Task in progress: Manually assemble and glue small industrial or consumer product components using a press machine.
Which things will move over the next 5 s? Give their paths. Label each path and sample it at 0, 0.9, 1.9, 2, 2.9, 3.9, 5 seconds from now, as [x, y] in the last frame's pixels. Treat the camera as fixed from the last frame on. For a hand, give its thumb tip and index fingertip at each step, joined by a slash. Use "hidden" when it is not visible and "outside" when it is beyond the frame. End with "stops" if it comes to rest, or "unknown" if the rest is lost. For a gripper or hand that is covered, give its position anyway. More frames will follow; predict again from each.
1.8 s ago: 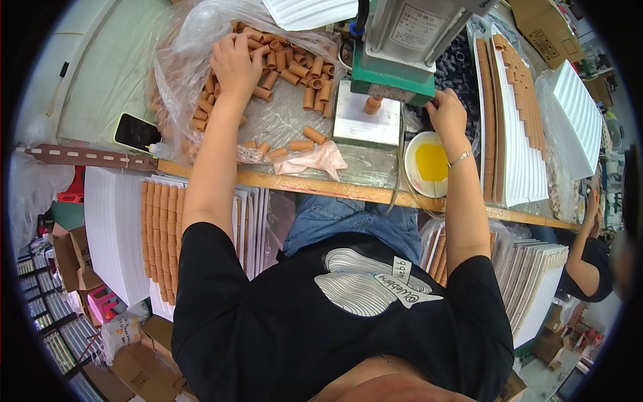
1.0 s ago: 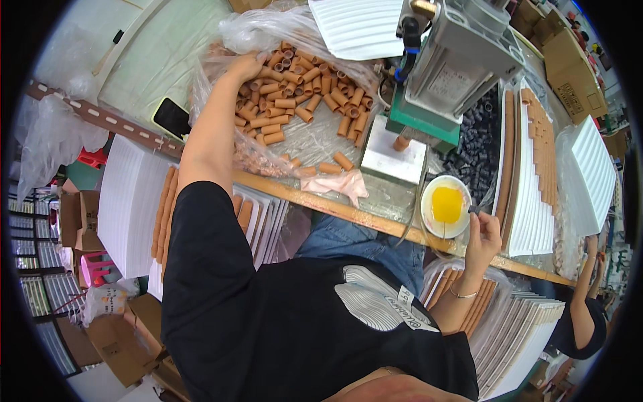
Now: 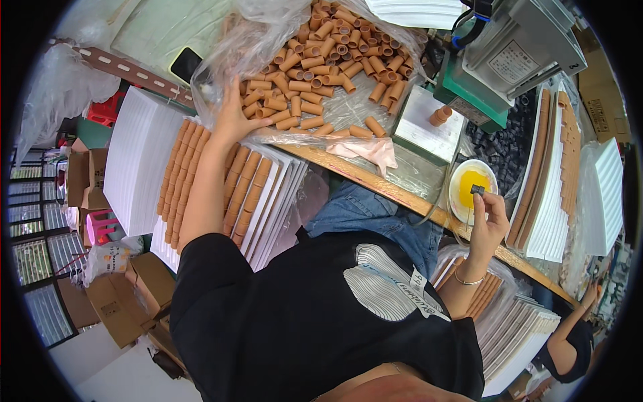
black plastic connector: [477, 190] [479, 205] hidden hidden hidden [483, 188] [477, 189]
short brown tube: hidden hidden [404, 172] [409, 182] [404, 195] [394, 271] [456, 184]
left hand: [269, 123]/[236, 74] [286, 56]/[286, 45] [404, 193]/[410, 157] [409, 204]/[415, 167] [400, 199]/[407, 198] [382, 269]/[397, 263] [444, 177]/[452, 175]
right hand: [477, 198]/[481, 196] [481, 212]/[482, 212] [404, 236]/[410, 233] [403, 237]/[409, 234] [398, 229]/[404, 222] [485, 195]/[490, 192] [476, 200]/[482, 196]

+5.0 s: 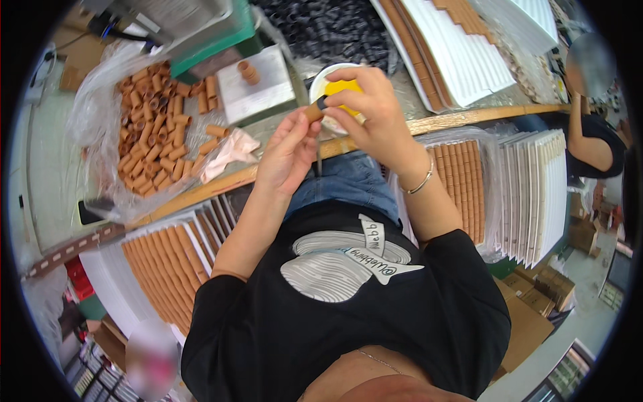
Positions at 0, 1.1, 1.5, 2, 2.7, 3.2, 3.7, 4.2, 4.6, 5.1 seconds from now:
assembled brown tube: [249, 72] [249, 72] [249, 72] [259, 101] [276, 149] [222, 152] [183, 156] [230, 148] [260, 142] [279, 134]
black plastic connector: [323, 103] [312, 89] hidden hidden hidden hidden hidden hidden hidden hidden
short brown tube: [312, 113] [290, 94] [267, 126] [254, 85] [248, 85] stops
brown tube cap: hidden [387, 66] [283, 120] [250, 78] [242, 77] stops
short brown tube: hidden hidden hidden hidden hidden hidden [199, 133] [258, 122] [281, 123] [296, 110]
black plastic connector: hidden hidden hidden hidden hidden hidden hidden [367, 35] [373, 87] [330, 93]
left hand: [296, 119]/[307, 108] [287, 99]/[284, 88] [274, 132]/[266, 116] [233, 93]/[223, 79] [296, 155]/[273, 125] [209, 144]/[209, 130] [204, 147]/[197, 135] [268, 138]/[261, 115] [290, 136]/[288, 110] [280, 109]/[296, 108]
right hand: [333, 112]/[333, 103] [393, 81]/[395, 60] [295, 129]/[283, 109] [257, 92]/[260, 76] [286, 144]/[289, 134] [361, 46]/[365, 42] [355, 55]/[361, 52] [367, 44]/[369, 38] [373, 88]/[372, 84] [336, 102]/[337, 94]

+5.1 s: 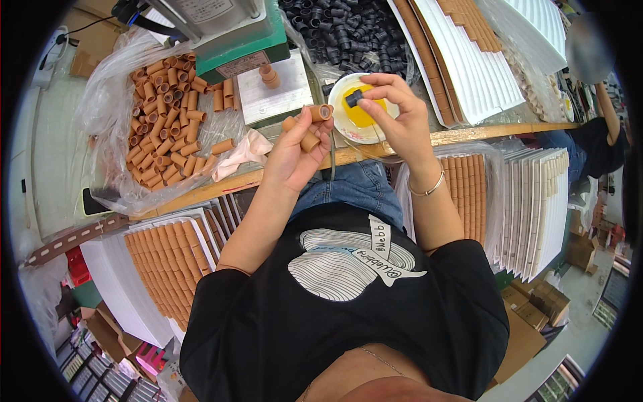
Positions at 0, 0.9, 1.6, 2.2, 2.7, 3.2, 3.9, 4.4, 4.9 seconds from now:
assembled brown tube: [301, 135] [310, 119] [268, 135] [215, 137] [287, 147] [264, 146] [232, 144] [294, 123] [276, 133]
short brown tube: [271, 81] [271, 81] [271, 81] [242, 124] [308, 145] [281, 139] [245, 134] [308, 114] [288, 124]
brown tube cap: [266, 71] [266, 71] [266, 71] [227, 112] [312, 131] [279, 128] [236, 127] [305, 108] [281, 118]
short brown tube: [320, 113] [325, 100] [293, 120] [269, 82] stops
black plastic connector: [354, 98] [338, 102] hidden hidden hidden hidden hidden hidden hidden
brown tube cap: hidden [480, 36] [309, 122] [264, 75] stops
short brown tube: hidden hidden hidden hidden hidden hidden [265, 126] [327, 109] [306, 119]
black plastic connector: hidden hidden hidden hidden hidden hidden [359, 94] [341, 101] [315, 108]
left hand: [303, 109]/[318, 110] [313, 98]/[321, 94] [293, 121]/[277, 102] [240, 126]/[241, 101] [313, 157]/[302, 111] [266, 136]/[260, 121] [267, 137]/[250, 123] [328, 119]/[311, 104] [310, 128]/[296, 114]
right hand: [359, 108]/[361, 100] [468, 36]/[479, 38] [319, 131]/[309, 106] [281, 97]/[287, 73] [305, 142]/[305, 128] [338, 98]/[345, 83] [365, 95]/[369, 92] [347, 109]/[355, 103] [451, 24]/[458, 30]

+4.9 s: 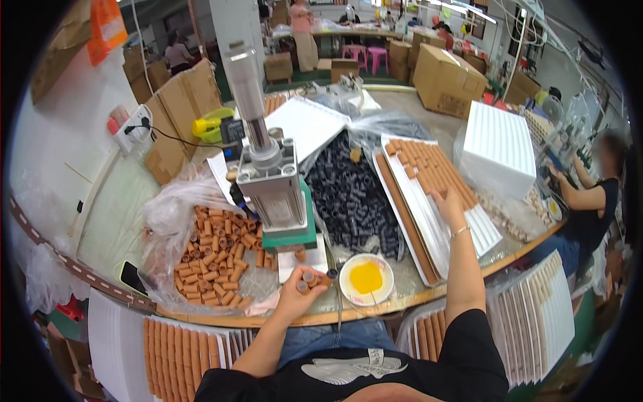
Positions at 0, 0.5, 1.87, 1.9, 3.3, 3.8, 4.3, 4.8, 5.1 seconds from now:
assembled brown tube: [302, 287] [294, 287] hidden hidden [310, 317] [318, 341] [307, 348] hidden hidden
short brown tube: [311, 282] [303, 282] hidden hidden hidden hidden [317, 350] hidden hidden
brown tube cap: [307, 277] [299, 277] hidden hidden hidden hidden [317, 346] hidden hidden
short brown tube: [301, 257] [301, 257] [301, 257] [301, 257] hidden hidden [329, 354] hidden hidden
brown tube cap: [299, 252] [299, 252] hidden hidden hidden hidden [330, 348] hidden hidden
short brown tube: [325, 280] [314, 280] [318, 246] [315, 248] [305, 252] stops
brown tube cap: hidden [447, 191] [318, 239] [315, 241] [303, 245] stops
left hand: [327, 287]/[318, 276] [317, 288]/[308, 277] [291, 253]/[285, 239] [293, 254]/[286, 237] [325, 307]/[317, 300] [343, 346]/[339, 335] [328, 357]/[328, 348] [334, 349]/[333, 340] [339, 351]/[338, 342]
right hand: [436, 191]/[442, 194] [441, 193]/[448, 192] [321, 248]/[321, 240] [318, 251]/[319, 242] [325, 296]/[341, 302] [337, 336]/[352, 335] [334, 349]/[334, 337] [324, 343]/[316, 335] [330, 341]/[324, 335]

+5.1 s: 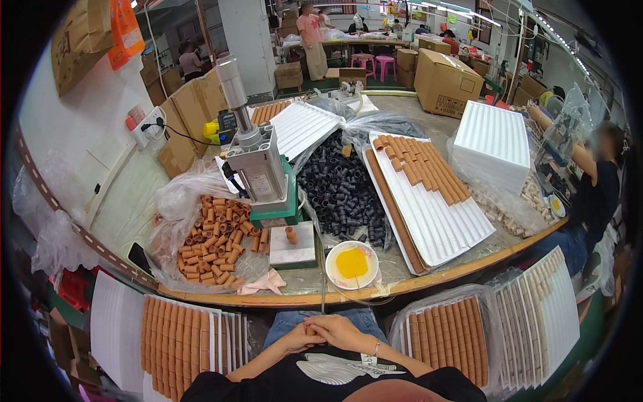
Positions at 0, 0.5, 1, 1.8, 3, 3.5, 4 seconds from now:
assembled brown tube: hidden hidden [295, 331] [298, 329] [299, 326] [268, 339] hidden
short brown tube: hidden hidden [312, 342] [313, 341] [314, 340] [287, 351] hidden
brown tube cap: hidden hidden [312, 331] [316, 331] [316, 328] [282, 340] hidden
left hand: [324, 342]/[324, 333] [320, 341]/[322, 331] [307, 340]/[315, 329] [307, 337]/[317, 327] [307, 336]/[318, 326] [283, 357]/[290, 340] [151, 391]/[144, 388]
right hand: [314, 329]/[309, 323] [310, 328]/[304, 322] [338, 330]/[340, 323] [336, 331]/[345, 333] [331, 317]/[338, 317] [336, 310]/[340, 310] [334, 305]/[338, 301]

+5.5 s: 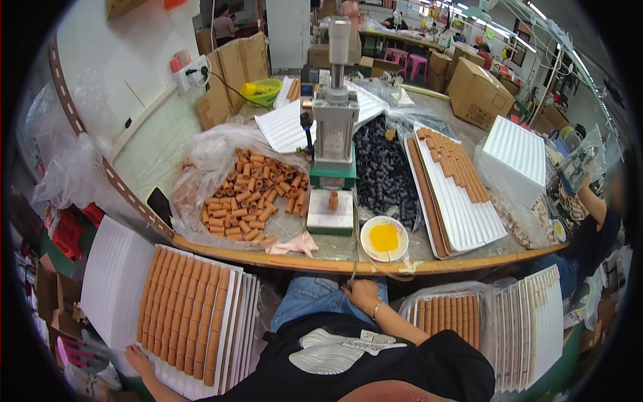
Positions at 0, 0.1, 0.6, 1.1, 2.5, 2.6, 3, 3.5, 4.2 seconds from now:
left hand: [133, 345]/[133, 349] [136, 347]/[134, 349] [135, 349]/[128, 342] [126, 267]/[122, 258] [253, 154]/[251, 138] [257, 178]/[254, 158] [257, 193]/[254, 179] [264, 204]/[263, 193] [354, 225]/[358, 219]
right hand: [343, 290]/[350, 290] [343, 290]/[349, 291] [340, 289]/[348, 291] [339, 291]/[347, 293] [355, 303]/[356, 297] [366, 307]/[367, 302] [417, 235]/[416, 235] [398, 227]/[394, 220] [394, 210]/[396, 216]

